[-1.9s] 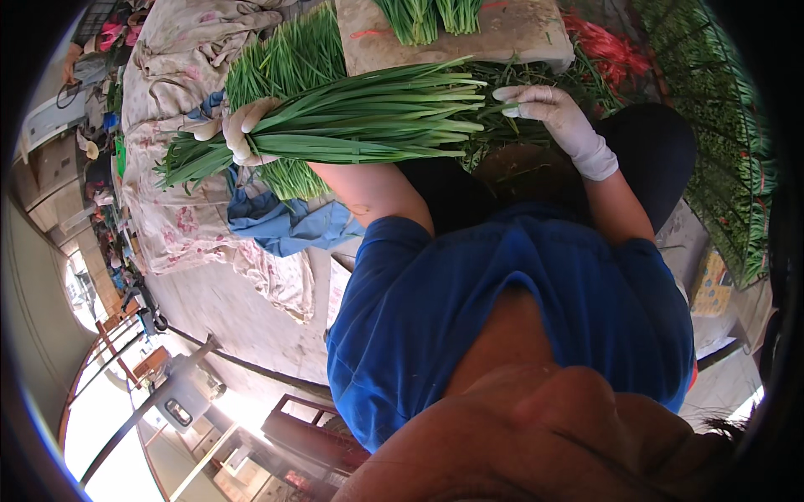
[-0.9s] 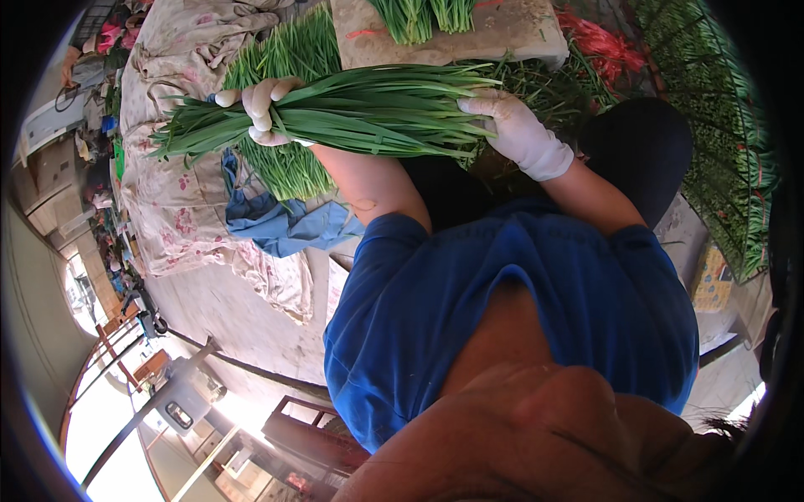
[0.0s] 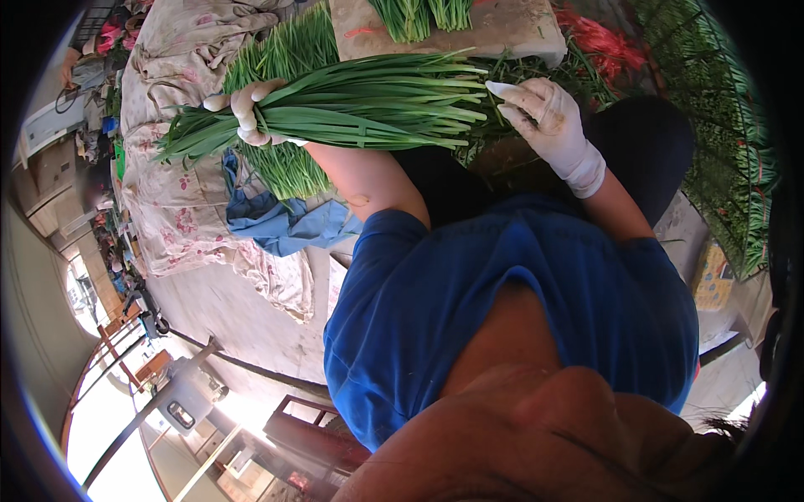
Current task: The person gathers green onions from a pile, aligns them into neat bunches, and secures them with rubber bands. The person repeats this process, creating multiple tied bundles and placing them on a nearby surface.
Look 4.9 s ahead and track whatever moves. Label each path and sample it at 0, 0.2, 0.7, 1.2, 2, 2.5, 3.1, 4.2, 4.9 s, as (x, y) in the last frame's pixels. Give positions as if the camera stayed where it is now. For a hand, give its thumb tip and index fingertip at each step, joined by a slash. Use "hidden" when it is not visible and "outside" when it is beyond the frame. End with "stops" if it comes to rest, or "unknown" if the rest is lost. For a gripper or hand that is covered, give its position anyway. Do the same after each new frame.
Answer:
bunch of green onions: (337, 108) (341, 100) (342, 95) (359, 88) (363, 83) (363, 83) (379, 71) (336, 66) (319, 47)
left hand: (249, 126)/(210, 107) (258, 105)/(227, 79) (258, 86)/(240, 53) (277, 51)/(283, 27) (281, 48)/(288, 22) (282, 49)/(286, 17) (314, 28)/(313, 12) (250, 68)/(253, 47) (270, 80)/(278, 59)
right hand: (504, 109)/(497, 89) (466, 101)/(456, 82) (460, 70)/(444, 49) (455, 51)/(438, 36) (449, 49)/(442, 39) (503, 14)/(498, 21) (455, 76)/(431, 56) (551, 122)/(551, 107) (496, 42)/(498, 55)

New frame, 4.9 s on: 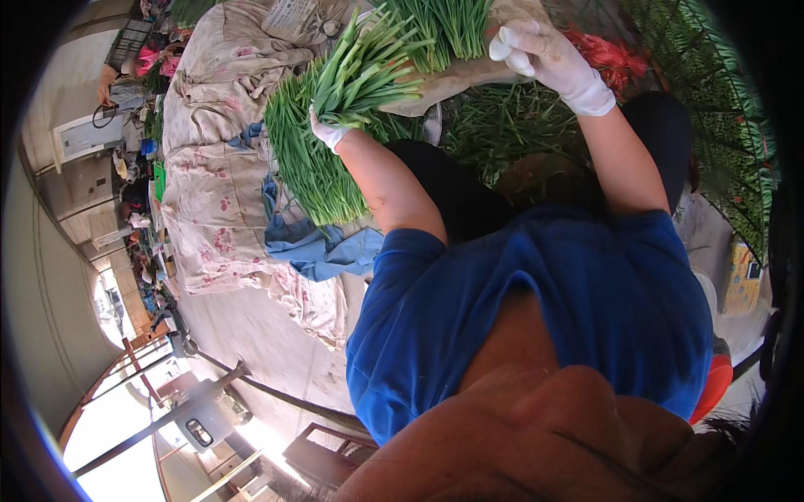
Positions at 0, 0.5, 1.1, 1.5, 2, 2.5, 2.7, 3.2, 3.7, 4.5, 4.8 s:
bunch of green onions: (354, 78) (361, 67) (404, 100) (403, 84) (498, 31) (599, 27) (533, 24) (531, 32) (500, 27) stops
left hand: (311, 106)/(318, 88) (322, 102)/(327, 87) (327, 69)/(330, 48) (344, 62)/(345, 32) outside (597, 96)/(601, 110) (578, 111)/(590, 114) (541, 116)/(558, 107) (524, 117)/(531, 105) (515, 120)/(532, 101) (516, 102)/(527, 88)
right hand: (496, 58)/(501, 71) (503, 105)/(502, 104) (476, 59)/(451, 97) (463, 163)/(458, 129) (545, 131)/(521, 131) (590, 103)/(581, 98) (564, 128)/(556, 125) (539, 135)/(521, 175) (543, 84)/(527, 57) (539, 56)/(533, 43) (558, 83)/(556, 79)

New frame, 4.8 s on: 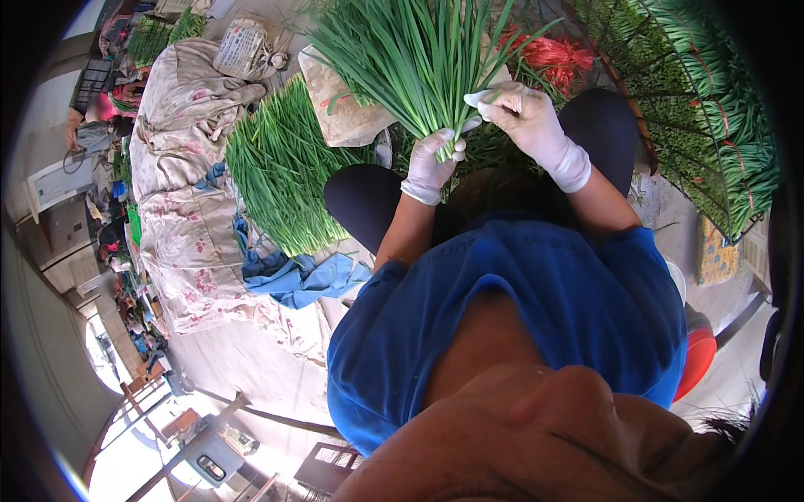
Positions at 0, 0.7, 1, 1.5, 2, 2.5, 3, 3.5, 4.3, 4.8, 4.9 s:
bunch of green onions: (421, 63) (450, 6) (498, 18) (457, 45) (482, 26) (503, 49) (429, 58) (441, 69) (430, 73) (437, 71) (436, 69)
left hand: (447, 133)/(459, 114) (468, 88)/(453, 67) (460, 89)/(417, 51) (469, 128)/(456, 104) (469, 119)/(450, 78) (459, 128)/(441, 79) (434, 145)/(430, 120) (441, 163)/(441, 133) (435, 162)/(431, 135) stops
right hand: (482, 113)/(481, 108) (476, 121)/(481, 91) (452, 77)/(442, 56) (466, 125)/(451, 103) (475, 110)/(464, 113) (489, 13)/(481, 11) (531, 147)/(539, 132) (488, 0)/outside (489, 67)/(493, 52) (512, 68)/(504, 57) (510, 69)/(500, 58)

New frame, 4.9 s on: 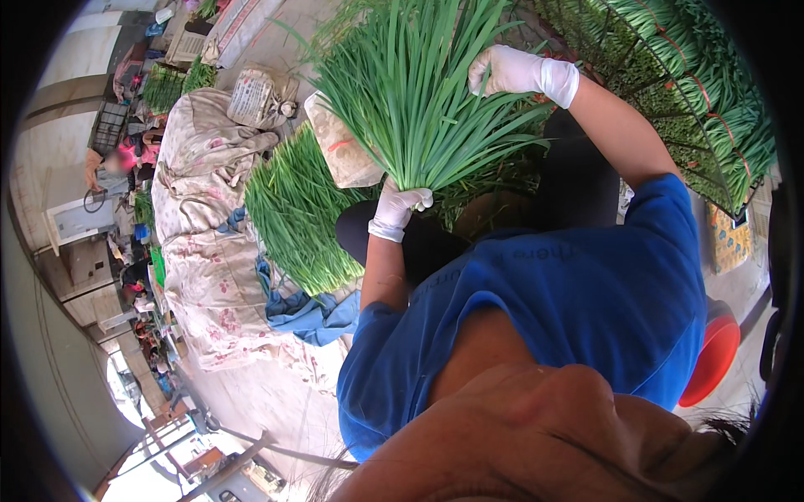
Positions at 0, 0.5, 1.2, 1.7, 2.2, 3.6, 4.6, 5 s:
bunch of green onions: (421, 107) (406, 97) (402, 107) (404, 117) (386, 110) (375, 83) (372, 84) (362, 77)
left hand: (427, 195)/(424, 167) (432, 164)/(423, 147) (420, 180)/(411, 158) (411, 206)/(409, 186) (404, 190)/(400, 177) (344, 37)/(328, 30) (353, 112)/(351, 135) (385, 101)/(351, 109)
right hand: (484, 95)/(475, 87) (497, 88)/(494, 80) (532, 140)/(512, 124) (511, 28)/(499, 20) (481, 208)/(465, 204) (493, 85)/(486, 72) (399, 80)/(420, 59) (385, 96)/(399, 72)

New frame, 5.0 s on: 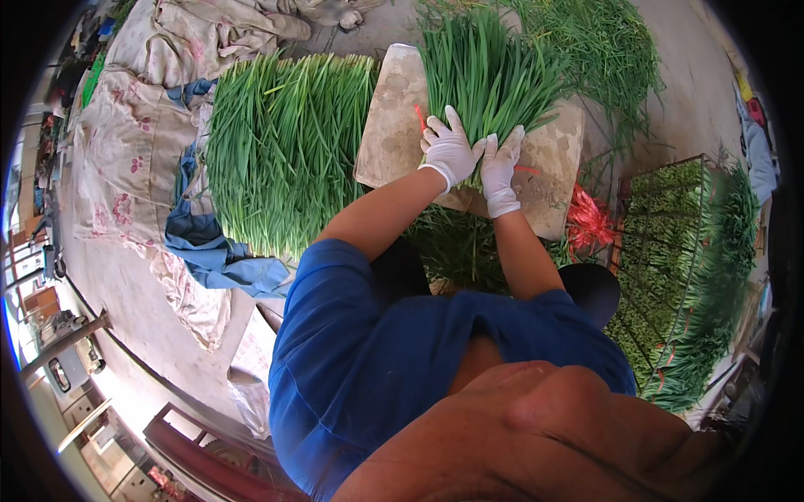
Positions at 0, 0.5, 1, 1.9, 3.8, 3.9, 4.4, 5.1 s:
bunch of green onions: hidden hidden hidden (332, 93) (185, 82) (158, 114) (438, 275) (613, 175)
left hand: (485, 141)/(442, 108) (486, 136)/(435, 101) (322, 81)/(289, 75) (324, 70)/(296, 52) (263, 174)/(267, 165) (262, 185)/(298, 153) (406, 196)/(466, 185) (622, 188)/(600, 139)
right hand: (489, 135)/(521, 127) (515, 127)/(538, 119) (396, 94)/(390, 73) (338, 53)/(354, 48) (152, 73)/(131, 48) (153, 114)/(122, 93) (450, 367)/(416, 381) (578, 246)/(606, 189)

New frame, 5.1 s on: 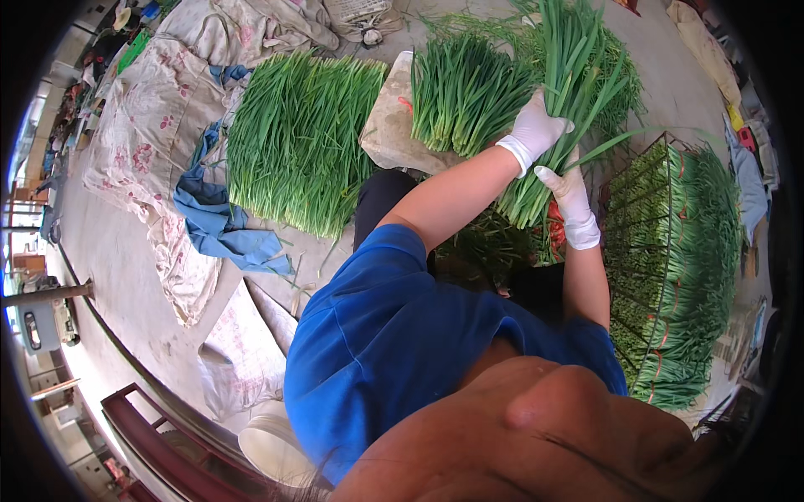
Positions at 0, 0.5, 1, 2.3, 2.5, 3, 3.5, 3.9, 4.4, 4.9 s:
bunch of green onions: (563, 113) (581, 88) (516, 170) (378, 146) (377, 145) (384, 125) (396, 133) (395, 127) (386, 129) (382, 135)
left hand: (572, 122)/(552, 95) (576, 138)/(549, 73) (532, 136)/(549, 121) (334, 114)/(337, 77) (327, 108)/(329, 75) (334, 78)/(340, 57) (365, 79)/(368, 61) (357, 76)/(360, 60) (338, 82)/(342, 59) (327, 96)/(329, 70)
right hand: (540, 165)/(562, 131) (550, 146)/(574, 123) (517, 159)/(512, 139) (458, 191)/(458, 187) (493, 190)/(484, 184) (481, 201)/(478, 191) (475, 211)/(478, 203) (501, 203)/(500, 189) (500, 213)/(502, 214) (492, 200)/(489, 194)

